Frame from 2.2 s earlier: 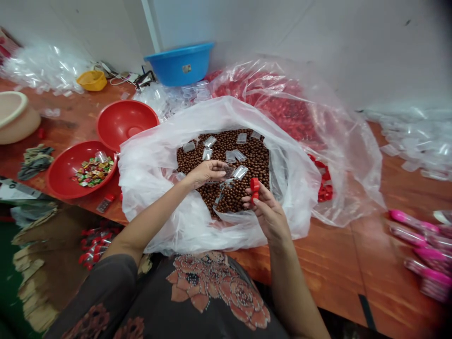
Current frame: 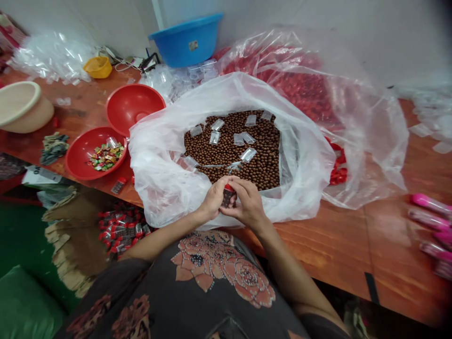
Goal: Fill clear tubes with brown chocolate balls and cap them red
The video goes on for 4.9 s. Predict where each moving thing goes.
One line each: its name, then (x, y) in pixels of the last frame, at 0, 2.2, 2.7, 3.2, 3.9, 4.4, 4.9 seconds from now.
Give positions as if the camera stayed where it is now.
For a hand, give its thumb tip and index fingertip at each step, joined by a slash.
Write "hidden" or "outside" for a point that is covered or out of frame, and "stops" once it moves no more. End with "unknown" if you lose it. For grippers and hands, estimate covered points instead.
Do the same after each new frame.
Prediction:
clear plastic tube: (191, 162) hidden (207, 156) (229, 153) (233, 156) (234, 172) (232, 179)
red flip cap: hidden hidden hidden hidden (286, 166) (253, 161) (237, 170)
left hand: (227, 176)/(240, 179) (186, 161)/(193, 157) (209, 157)/(210, 154) (230, 158)/(230, 154) (235, 162)/(233, 153) (235, 177)/(239, 167) (233, 186)/(238, 176)

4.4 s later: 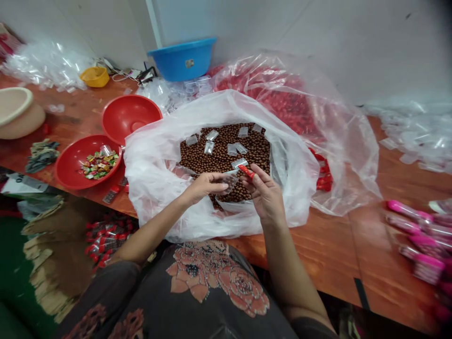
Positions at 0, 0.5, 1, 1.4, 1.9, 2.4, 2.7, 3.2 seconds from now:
clear plastic tube: (229, 182) (227, 188) (231, 193) (232, 194) (231, 195) (232, 201) (224, 208) (223, 206)
red flip cap: (246, 171) (231, 180) (234, 182) (232, 182) (231, 184) (233, 188) (230, 196) (226, 195)
left hand: (230, 187)/(233, 177) (228, 195)/(233, 185) (232, 201)/(237, 188) (232, 201)/(237, 190) (233, 199)/(237, 190) (234, 196)/(237, 195) (226, 182)/(238, 194) (222, 185)/(231, 198)
right hand: (252, 175)/(252, 166) (235, 191)/(235, 174) (245, 190)/(241, 176) (241, 197)/(245, 176) (227, 206)/(242, 176) (229, 208)/(236, 188) (222, 216)/(228, 194) (218, 213)/(226, 188)

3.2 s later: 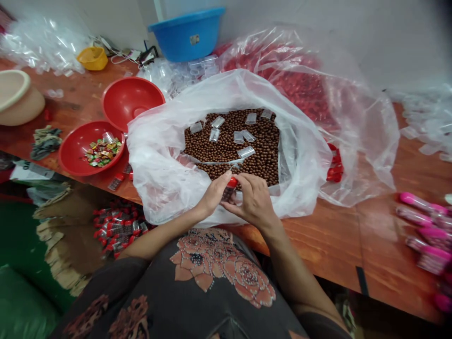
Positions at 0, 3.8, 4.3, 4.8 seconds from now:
clear plastic tube: (214, 135) (214, 136) (223, 149) (228, 148)
left hand: (229, 173)/(237, 186) (217, 140)/(216, 134) (228, 149)/(227, 148) (228, 153)/(228, 146)
right hand: (223, 201)/(233, 175) (312, 172)/(314, 168) unknown

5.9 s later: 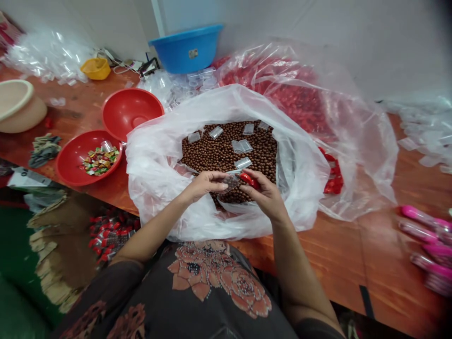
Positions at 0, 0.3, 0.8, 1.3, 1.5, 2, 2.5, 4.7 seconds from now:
clear plastic tube: (231, 182) (232, 183) (235, 190) (237, 195) (237, 195) (234, 197) (227, 205) hidden
red flip cap: (248, 179) (252, 179) (243, 179) (239, 186) (237, 184) (233, 184) (227, 192) hidden
left hand: (229, 188)/(233, 178) (230, 190)/(232, 180) (232, 197)/(236, 186) (236, 202)/(240, 191) (237, 201)/(240, 192) (236, 201)/(235, 192) (221, 175)/(246, 195) (235, 165)/(252, 171)
right hand: (241, 187)/(240, 170) (245, 186)/(244, 174) (243, 188)/(246, 173) (250, 182)/(238, 185) (249, 183)/(237, 184) (229, 204)/(232, 182) (221, 213)/(227, 184) (341, 188)/(356, 180)

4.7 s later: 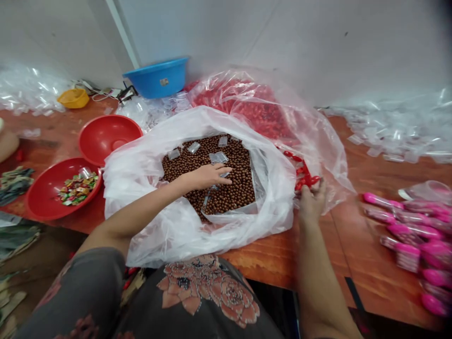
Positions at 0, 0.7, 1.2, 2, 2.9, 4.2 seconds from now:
clear plastic tube: (224, 174) (195, 179) (207, 170) (207, 176) (213, 194) (208, 213)
red flip cap: (311, 182) (283, 195) (250, 196) (237, 192) (219, 188) (213, 199)
left hand: (212, 178)/(228, 182) (196, 180)/(197, 178) (210, 176)/(210, 173) (207, 180)/(208, 170) (214, 198)/(219, 188) (207, 188)/(221, 197)
right hand: (307, 187)/(318, 178) (287, 205)/(284, 193) (248, 200)/(257, 186) (242, 192)/(243, 185) (225, 195)/(220, 185) (206, 220)/(213, 190)

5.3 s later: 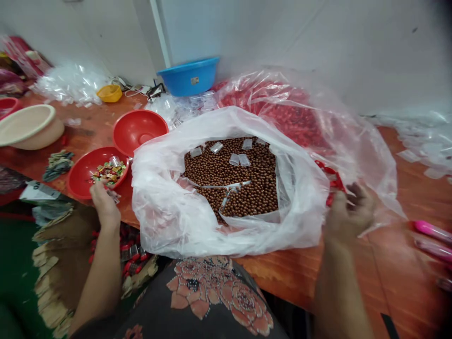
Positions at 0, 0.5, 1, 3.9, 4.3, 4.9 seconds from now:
clear plastic tube: (234, 159) (234, 159) (230, 161) (232, 175) (235, 186) (229, 205)
red flip cap: hidden hidden hidden hidden (316, 191) (240, 199)
left hand: (108, 178)/(115, 179) (204, 166)/(209, 153) (228, 162)/(234, 164) (233, 180)/(233, 171) (236, 191)/(238, 179) (233, 209)/(238, 197)

